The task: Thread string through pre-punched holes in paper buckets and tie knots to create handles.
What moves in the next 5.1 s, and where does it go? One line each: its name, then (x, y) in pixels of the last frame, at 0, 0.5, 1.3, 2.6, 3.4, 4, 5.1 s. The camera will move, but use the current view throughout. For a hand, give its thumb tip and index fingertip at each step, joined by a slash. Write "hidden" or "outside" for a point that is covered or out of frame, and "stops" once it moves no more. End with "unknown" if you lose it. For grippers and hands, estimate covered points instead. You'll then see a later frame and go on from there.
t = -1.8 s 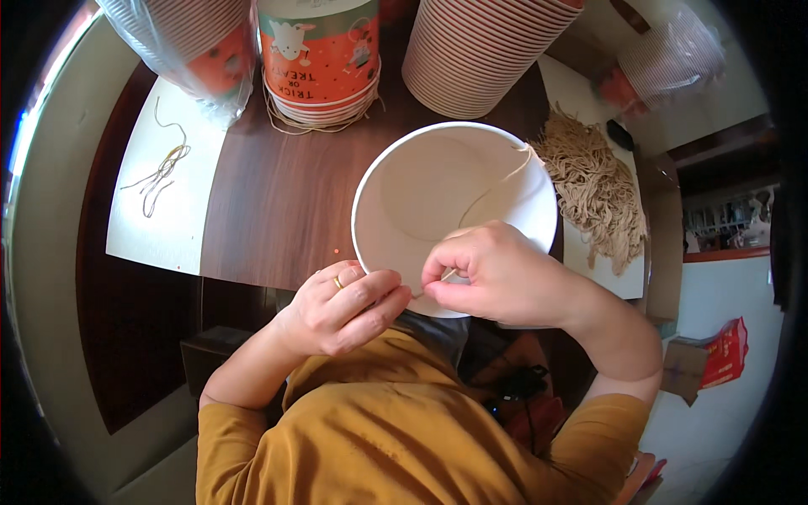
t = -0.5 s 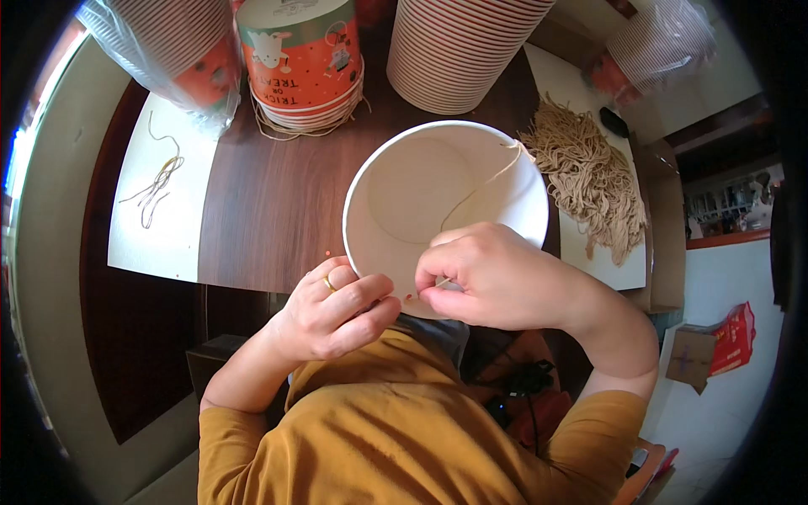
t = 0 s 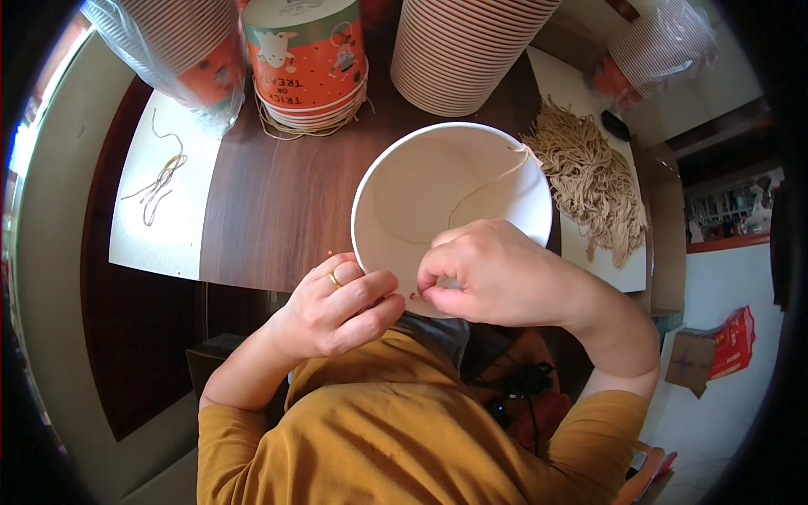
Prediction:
orange paper bucket with white interior: (449, 212) (451, 207) (450, 195) (452, 197) (452, 197) (445, 210) (438, 237)
tan twine string: (465, 199) (467, 197) (501, 184) (477, 222) (490, 185) (489, 189) (461, 220)
left hand: (385, 305)/(395, 300) (387, 302)/(396, 297) (399, 276)/(403, 243) (393, 235)/(390, 221) (409, 242)/(416, 259) (372, 289)/(395, 279) (363, 326)/(378, 312)
right hand: (434, 292)/(432, 287) (424, 285)/(427, 283) (434, 247)/(429, 248) (437, 232)/(433, 220) (455, 268)/(441, 257) (431, 284)/(425, 284) (411, 316)/(406, 314)

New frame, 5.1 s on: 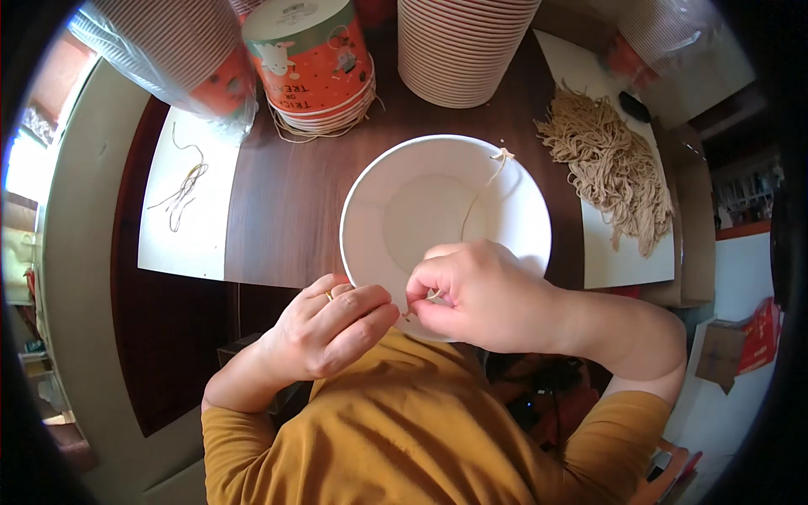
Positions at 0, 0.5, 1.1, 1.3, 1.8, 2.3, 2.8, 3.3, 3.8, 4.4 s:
orange paper bucket with white interior: (444, 227) (445, 227) (457, 186) (476, 174) (466, 170) (470, 170) (462, 173) (449, 186) (477, 172) (466, 186)
tan twine string: (470, 210) (471, 208) (479, 182) (496, 169) (494, 166) (469, 231) (441, 222) (413, 199) (421, 198) (460, 189)
left hand: (377, 319)/(389, 304) (375, 316)/(389, 307) (411, 262)/(414, 248) (424, 233)/(419, 206) (445, 237)/(431, 227) (385, 251)/(387, 250) (433, 198)/(434, 199) (410, 206)/(437, 217) (404, 208)/(424, 223) (399, 221)/(410, 228)
right hand: (422, 308)/(418, 306) (423, 315)/(416, 311) (451, 281)/(444, 272) (460, 261)/(455, 242) (458, 245)/(456, 227) (470, 246)/(461, 200) (462, 248)/(434, 234) (448, 196)/(451, 164) (431, 238)/(420, 207) (466, 255)/(469, 254)

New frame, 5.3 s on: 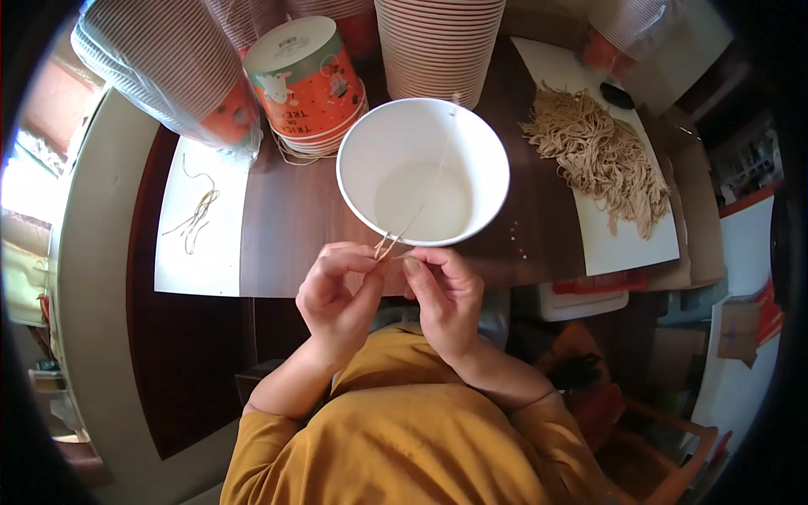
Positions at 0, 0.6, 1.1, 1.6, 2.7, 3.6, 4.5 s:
orange paper bucket with white interior: (423, 174) (385, 168) (376, 170) (371, 171) stops
tan twine string: (412, 221) (388, 206) (381, 207) (387, 200) (384, 194) (379, 207) (374, 209)
left hand: (379, 266)/(364, 260) (369, 253)/(356, 248) (364, 257)/(351, 245) (376, 259)/(363, 243) (375, 260)/(359, 242) (372, 264)/(350, 228) (372, 264)/(352, 229)
right hand: (408, 264)/(405, 256) (395, 254)/(390, 237) (385, 263)/(375, 244) (393, 253)/(386, 240) (392, 262)/(385, 236) (390, 265)/(389, 247) (394, 269)/(394, 251)

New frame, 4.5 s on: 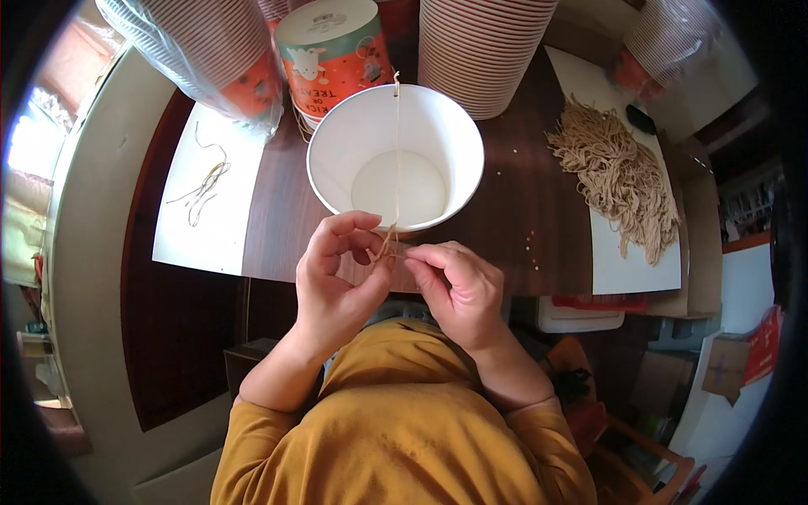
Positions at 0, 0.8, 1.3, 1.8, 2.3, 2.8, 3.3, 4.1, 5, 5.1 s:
orange paper bucket with white interior: (396, 160) (379, 164) (378, 168) (378, 162) (377, 163) (378, 164) (379, 165) (368, 165) stops
tan twine string: (396, 202) (387, 206) (402, 208) (394, 200) (394, 193) (393, 194) (395, 195) (380, 200) stops
left hand: (388, 258)/(372, 220) (386, 262)/(363, 219) (384, 260)/(358, 221) (379, 256)/(381, 247) (383, 255)/(385, 247) (382, 257)/(382, 250) (381, 259)/(383, 252) (374, 261)/(371, 255) (382, 261)/(380, 248) (379, 260)/(378, 249)
right hand: (410, 266)/(413, 248) (397, 261)/(388, 246) (404, 250)/(403, 245) (409, 244)/(401, 239) (405, 247)/(399, 242) (401, 248)/(396, 238) (408, 238)/(398, 235) (401, 261)/(406, 252) (398, 253)/(396, 250) (394, 258)/(394, 251)

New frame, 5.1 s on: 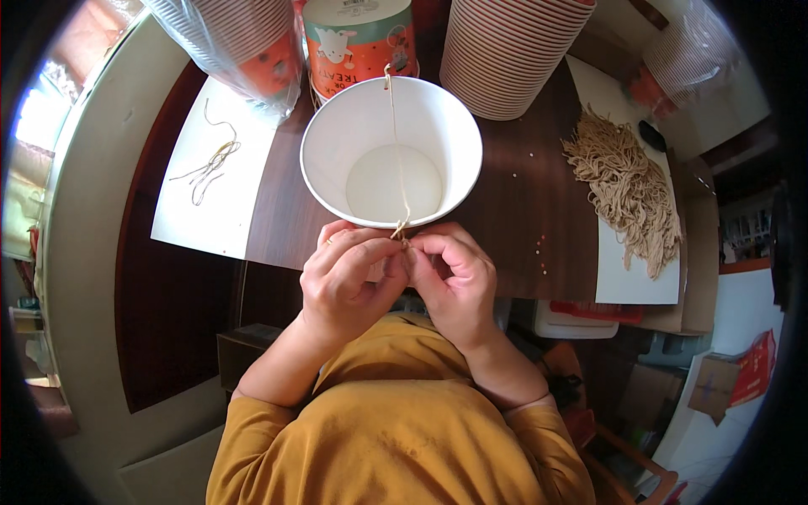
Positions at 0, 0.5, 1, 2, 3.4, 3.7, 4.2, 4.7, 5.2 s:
tan twine string: (404, 187) (404, 185) (405, 185) (405, 194) (401, 194) (410, 204) (421, 198) (417, 189) (423, 183)
left hand: (395, 253)/(396, 242) (390, 251)/(389, 243) (394, 256)/(391, 247) (384, 264)/(386, 260) (387, 262)/(379, 247) (389, 253)/(376, 239) (391, 244)/(396, 238) (396, 239)/(398, 228) (396, 236)/(396, 238)
right hand: (410, 252)/(410, 245) (416, 261)/(421, 247) (410, 253)/(413, 244) (416, 257)/(413, 250) (410, 259)/(410, 255) (417, 266)/(419, 262) (418, 251)/(415, 239) (421, 253)/(421, 247) (433, 251)/(440, 242)

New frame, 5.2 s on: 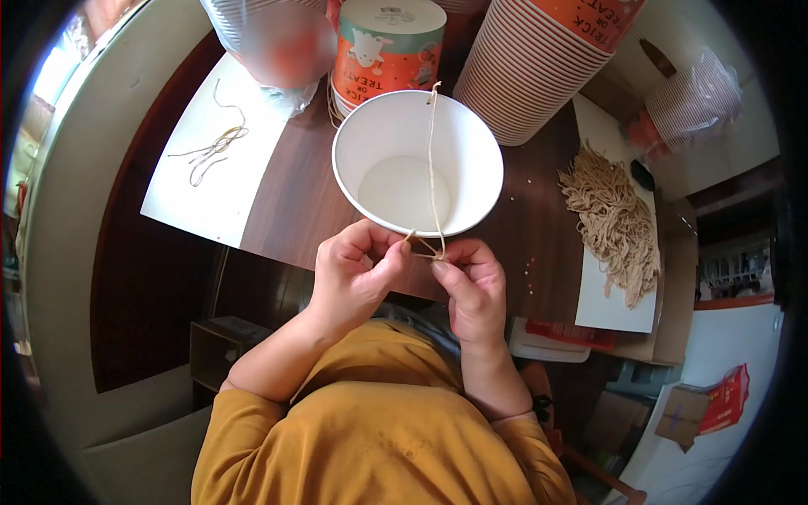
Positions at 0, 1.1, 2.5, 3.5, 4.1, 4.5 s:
orange paper bucket with white interior: (418, 165) (419, 170) (418, 164) (419, 150) stops
tan twine string: (433, 196) (414, 203) (462, 219) (429, 188) (413, 178) (416, 177)
left hand: (401, 243)/(400, 245) (378, 242)/(375, 241) (362, 236)/(364, 214) (352, 199)/(376, 182) (366, 212)/(382, 198) (368, 209)/(375, 177)
right hand: (435, 261)/(442, 254) (435, 259)/(426, 251) (455, 246)/(447, 251) (401, 220)/(373, 208) (382, 214)/(380, 220) (409, 237)/(407, 235)

